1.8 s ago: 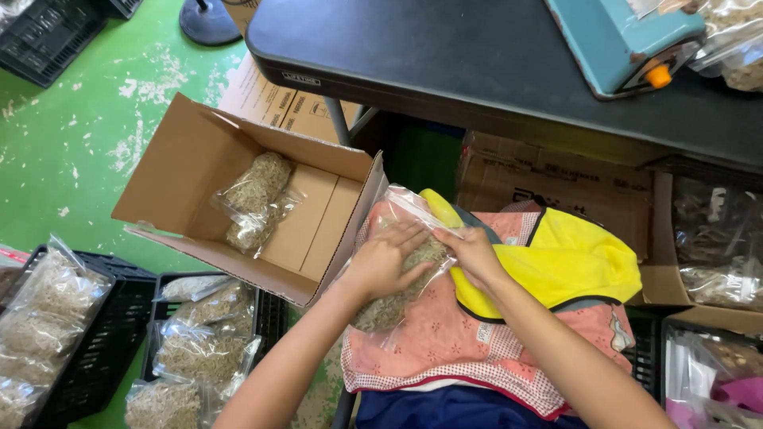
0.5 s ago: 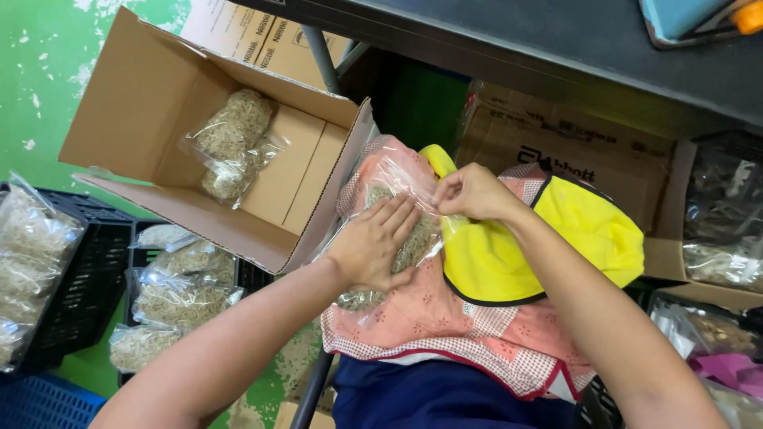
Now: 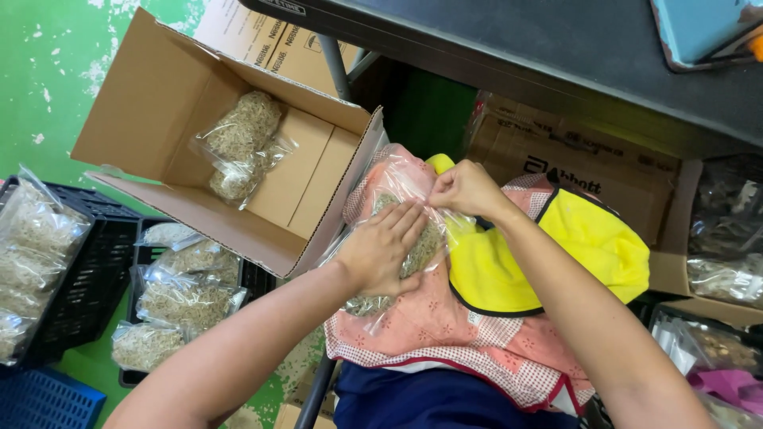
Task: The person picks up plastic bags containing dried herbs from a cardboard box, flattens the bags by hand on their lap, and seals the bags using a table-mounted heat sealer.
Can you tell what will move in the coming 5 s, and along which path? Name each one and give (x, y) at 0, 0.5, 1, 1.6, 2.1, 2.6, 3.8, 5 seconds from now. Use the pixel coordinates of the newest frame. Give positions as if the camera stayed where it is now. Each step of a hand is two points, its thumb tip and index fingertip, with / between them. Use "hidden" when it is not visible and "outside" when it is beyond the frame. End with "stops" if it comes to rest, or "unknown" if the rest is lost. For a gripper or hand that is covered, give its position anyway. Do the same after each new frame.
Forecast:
clear bag of dried herbs: (393, 244) (389, 247) (388, 245) (570, 33) outside outside outside outside
left hand: (418, 281)/(425, 216) (418, 277)/(420, 213) (423, 271)/(418, 212) (417, 87)/(398, 16) outside outside outside outside
right hand: (421, 203)/(428, 201) (389, 184)/(398, 179) (388, 181)/(390, 174) (700, 11)/(687, 1) outside outside outside outside

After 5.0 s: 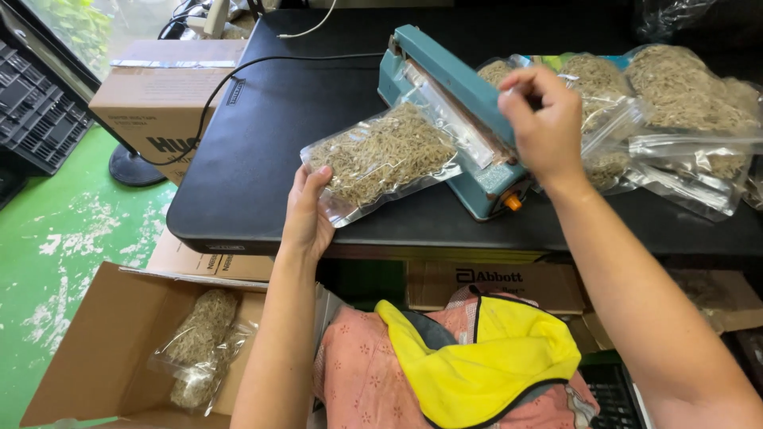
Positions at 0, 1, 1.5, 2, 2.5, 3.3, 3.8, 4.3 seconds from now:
clear bag of dried herbs: (387, 155) outside outside hidden hidden hidden hidden hidden
clear bag of dried herbs: (202, 330) (202, 330) (202, 330) (202, 330) (202, 330) (200, 326) (169, 369) (304, 389)
teal heat sealer lever arm: (459, 86) (462, 50) stops
left hand: (330, 169)/(325, 155) (675, 234)/(648, 171) (495, 251)/(500, 223) (208, 331)/(212, 328) (198, 366)/(189, 385) (217, 345)/(219, 345) (215, 324)/(211, 332) (319, 308)/(310, 313)
right hand: (506, 95)/(500, 92) outside (477, 258)/(462, 269) (248, 339)/(242, 330) (223, 367)/(221, 351) (233, 350)/(231, 335) (219, 316)/(181, 316) (312, 320)/(314, 319)

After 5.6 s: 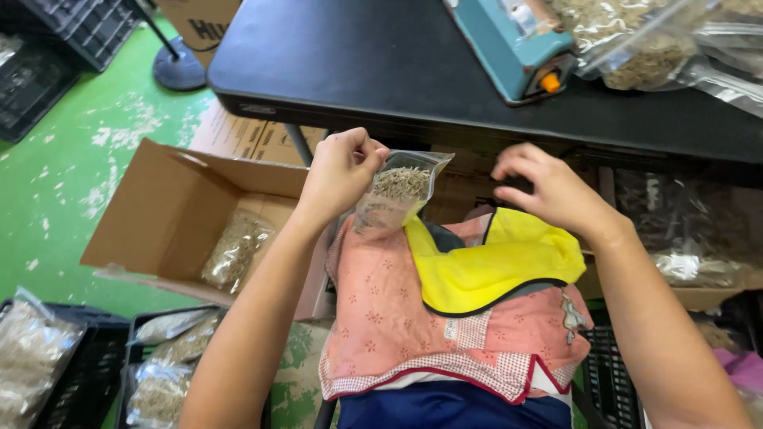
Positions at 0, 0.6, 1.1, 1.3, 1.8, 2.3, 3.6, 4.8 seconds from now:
clear bag of dried herbs: (397, 193) (485, 198) (426, 210) (402, 215) (342, 228) (334, 197) (332, 223) (349, 201)
yellow and grey cloth: (495, 262) (497, 264) (422, 200) (409, 211) (418, 216) (430, 222) (412, 218) (468, 202)
left hand: (382, 154)/(375, 166) (456, 164)/(446, 177) (359, 160)/(357, 172) (340, 153)/(340, 164) (349, 187)/(354, 180) (321, 166)/(322, 163) (358, 188)/(359, 180) (323, 185)/(326, 181)
right hand: (497, 192)/(498, 178) (602, 252)/(595, 226) (370, 219)/(357, 184) (350, 206)/(340, 183) (357, 179)/(356, 148) (401, 189)/(377, 158) (361, 184)/(358, 154) (511, 194)/(506, 167)

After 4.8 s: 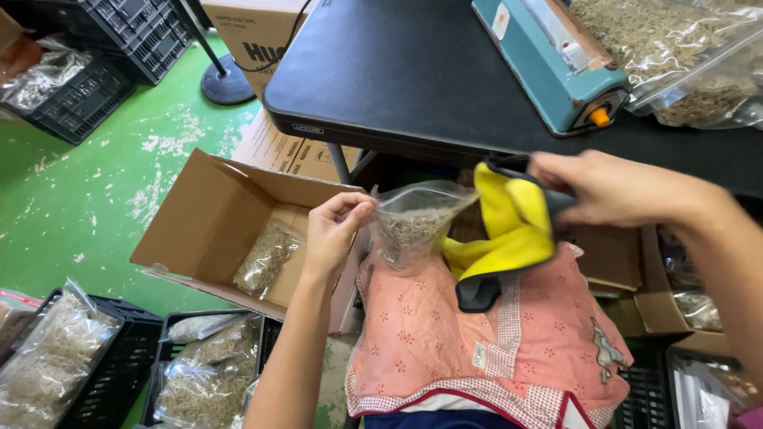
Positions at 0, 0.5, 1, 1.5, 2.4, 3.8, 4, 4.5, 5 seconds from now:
clear bag of dried herbs: (412, 226) (405, 278) (403, 289) (411, 293) (406, 295) (395, 300) stops
yellow and grey cloth: (507, 229) (537, 261) stops
left hand: (372, 205)/(375, 202) (484, 291)/(483, 286) (439, 299)/(446, 270) (437, 330)/(447, 270) (447, 315)/(428, 303) (430, 334)/(431, 275) stops
right hand: (560, 226)/(556, 199) (454, 254)/(454, 250) (442, 259)/(430, 244) (443, 253)/(441, 241) (374, 296)/(384, 291) (446, 275)/(452, 275) (438, 276)/(438, 270) (423, 265)/(428, 262) (407, 255)/(413, 251)

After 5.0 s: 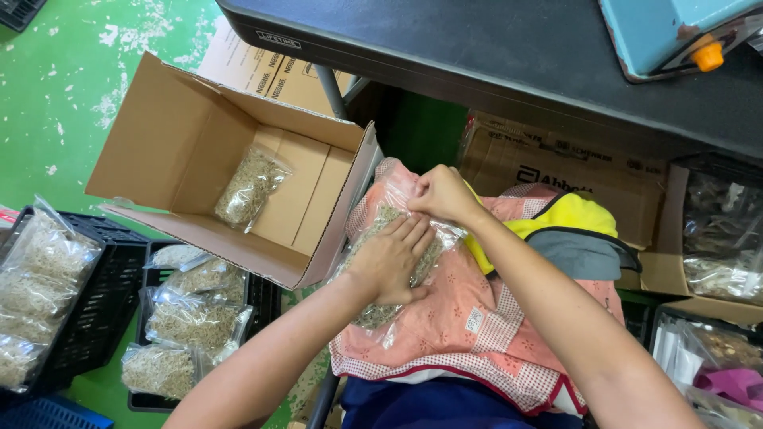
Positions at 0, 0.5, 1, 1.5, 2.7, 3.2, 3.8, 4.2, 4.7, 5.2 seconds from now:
clear bag of dried herbs: (391, 256) (393, 256) (397, 257) (472, 151) outside outside outside outside stops
left hand: (427, 298)/(431, 232) (427, 296)/(433, 230) (431, 289)/(434, 233) (339, 161)/(383, 107) outside outside outside outside stops
right hand: (404, 208)/(412, 203) (380, 190)/(388, 188) (394, 195)/(406, 193) (578, 70)/(574, 75) outside outside outside outside outside outside

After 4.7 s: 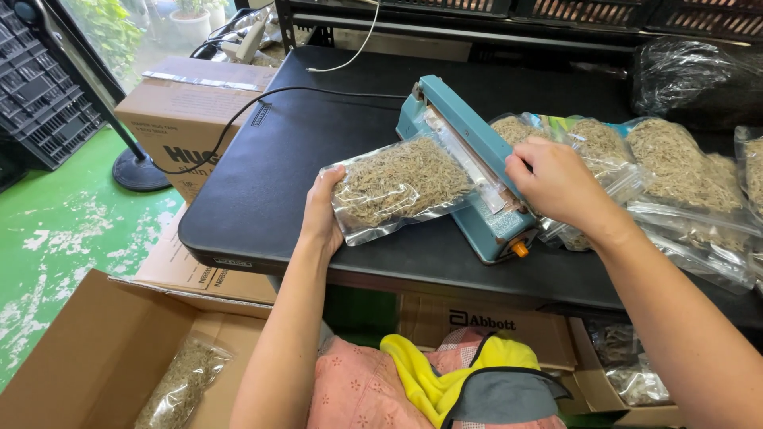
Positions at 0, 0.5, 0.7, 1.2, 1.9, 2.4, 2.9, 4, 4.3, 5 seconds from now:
clear bag of dried herbs: (403, 184) (403, 183) (403, 183) (403, 183) (403, 183) (402, 184) (400, 184) (401, 196) (418, 231) (748, 173)
teal heat sealer lever arm: (473, 133) (474, 133) (473, 133) (473, 133) (473, 138) (472, 139) (474, 139) (496, 120) stops
left hand: (345, 168)/(345, 167) (345, 167)/(345, 166) (345, 167)/(345, 166) (344, 167)/(344, 165) (338, 169)/(340, 170) (337, 167)/(343, 169) (335, 168)/(343, 169) (334, 187)/(339, 185) (334, 229)/(343, 203) (638, 179)/(639, 166)
right hand: (510, 162)/(527, 182) (512, 155)/(530, 176) (510, 162)/(528, 182) (511, 166)/(525, 185) (515, 166)/(524, 190) (517, 166)/(521, 191) (516, 165)/(519, 189) (543, 130)/(544, 114) (530, 223)/(518, 218) outside

